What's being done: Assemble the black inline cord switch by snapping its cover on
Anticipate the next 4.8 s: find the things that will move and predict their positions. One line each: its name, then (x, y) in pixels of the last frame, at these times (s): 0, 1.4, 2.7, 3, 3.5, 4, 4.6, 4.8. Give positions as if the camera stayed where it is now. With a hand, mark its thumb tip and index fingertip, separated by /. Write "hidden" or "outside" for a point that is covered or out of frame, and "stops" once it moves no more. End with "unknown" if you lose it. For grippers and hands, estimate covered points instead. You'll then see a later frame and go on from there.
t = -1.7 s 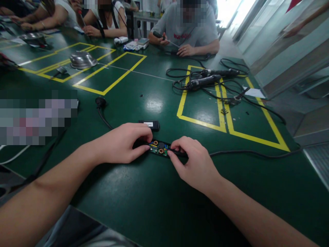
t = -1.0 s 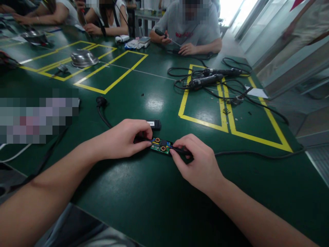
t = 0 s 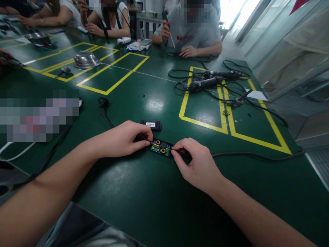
black switch cover with white label: (151, 126) (151, 126) (162, 147) (160, 130) (155, 125) stops
left hand: (149, 144)/(150, 146) (146, 142)/(148, 148) (155, 150)/(164, 143) (154, 135)/(156, 127) (151, 143)/(148, 143) (150, 142)/(150, 145) (148, 143)/(148, 146) (147, 143)/(148, 147)
right hand: (175, 151)/(173, 155) (176, 150)/(174, 156) (168, 153)/(168, 145) (169, 154)/(172, 135) (175, 152)/(173, 154) (176, 149)/(175, 153) (176, 150)/(174, 157) (176, 150)/(174, 156)

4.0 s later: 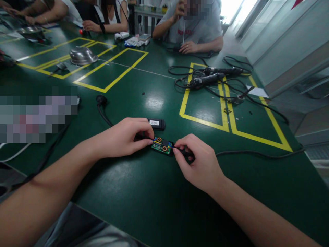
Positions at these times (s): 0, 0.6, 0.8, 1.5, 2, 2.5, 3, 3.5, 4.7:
black switch cover with white label: (156, 123) (156, 123) (156, 123) (155, 124) (161, 144) stops
left hand: (151, 141)/(151, 143) (149, 142)/(149, 144) (148, 141)/(148, 145) (151, 128)/(153, 117) (156, 149)/(162, 140) stops
right hand: (177, 148)/(176, 152) (177, 148)/(175, 155) (177, 149)/(175, 155) (178, 152)/(175, 140) (170, 156)/(169, 141) (170, 154)/(170, 145) stops

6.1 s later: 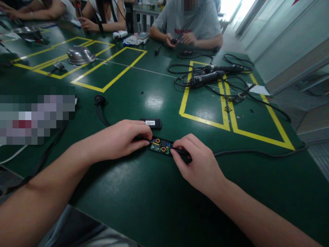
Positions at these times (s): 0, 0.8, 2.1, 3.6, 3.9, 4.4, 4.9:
black switch cover with white label: (151, 123) (151, 123) (159, 132) (162, 138) (150, 123) stops
left hand: (148, 142)/(148, 144) (144, 141)/(146, 143) (155, 139)/(161, 126) (158, 145)/(164, 134) (146, 128)/(145, 123) (148, 143)/(146, 144) (149, 142)/(149, 143)
right hand: (174, 149)/(172, 152) (178, 149)/(174, 152) (180, 157)/(176, 140) (170, 153)/(172, 141) (175, 151)/(174, 149) (175, 150)/(174, 152) (178, 148)/(174, 149)

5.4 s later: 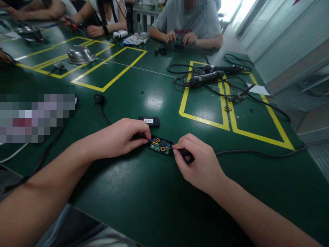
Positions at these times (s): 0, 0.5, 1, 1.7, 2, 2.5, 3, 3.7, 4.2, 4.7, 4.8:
black switch cover with white label: (149, 121) (149, 121) (149, 121) (149, 121) (149, 122) (161, 143) (161, 144) (160, 133) (148, 116) stops
left hand: (147, 141)/(148, 144) (147, 141)/(147, 146) (146, 142)/(147, 146) (146, 142)/(147, 145) (147, 128)/(153, 121) (156, 148)/(166, 137) (157, 151)/(166, 142) (158, 138)/(158, 126) (145, 123)/(144, 122) (150, 143)/(147, 143) (149, 142)/(148, 142)
right hand: (177, 149)/(174, 154) (178, 148)/(175, 154) (178, 147)/(174, 152) (178, 148)/(175, 153) (178, 147)/(175, 152) (177, 156)/(172, 136) (167, 151)/(168, 142) (167, 152)/(170, 136) (174, 148)/(173, 150) stops

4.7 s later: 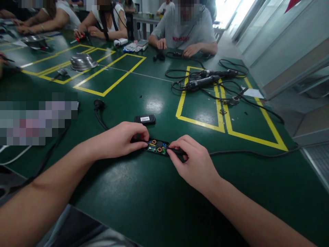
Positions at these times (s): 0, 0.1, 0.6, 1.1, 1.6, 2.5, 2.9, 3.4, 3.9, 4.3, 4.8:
black switch cover with white label: (145, 119) (145, 119) (145, 119) (145, 119) (149, 123) (158, 145) (150, 123) (144, 120) stops
left hand: (148, 145)/(146, 145) (147, 144)/(146, 144) (147, 143)/(144, 145) (147, 142)/(144, 145) (146, 129)/(151, 113) (151, 149)/(161, 142) (147, 128)/(147, 120) (148, 143)/(144, 144) (146, 140)/(146, 140) (146, 140)/(143, 142) (146, 141)/(143, 143)
right hand: (171, 149)/(168, 151) (171, 149)/(168, 150) (173, 148)/(169, 152) (173, 147)/(170, 153) (174, 154)/(171, 137) (166, 152)/(166, 144) (171, 150)/(172, 146) (171, 149)/(170, 152) stops

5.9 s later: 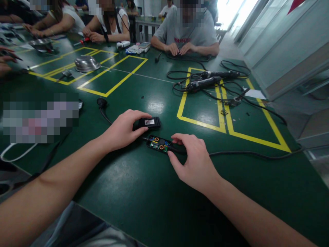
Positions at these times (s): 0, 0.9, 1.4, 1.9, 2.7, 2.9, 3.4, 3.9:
black switch cover with white label: (149, 123) (160, 144) (160, 143) (148, 125) (152, 124) stops
left hand: (147, 128)/(151, 119) (155, 149)/(164, 141) (156, 149)/(163, 140) (146, 129)/(145, 128) (149, 141)/(153, 142) (149, 140)/(151, 138) (148, 140)/(148, 140) (149, 139)/(149, 142)
right hand: (171, 151)/(170, 141) (167, 152)/(167, 143) (167, 151)/(168, 144) (172, 149)/(172, 149) (171, 148)/(171, 151) (173, 147)/(171, 149) (174, 146)/(172, 150) (174, 147)/(172, 153)

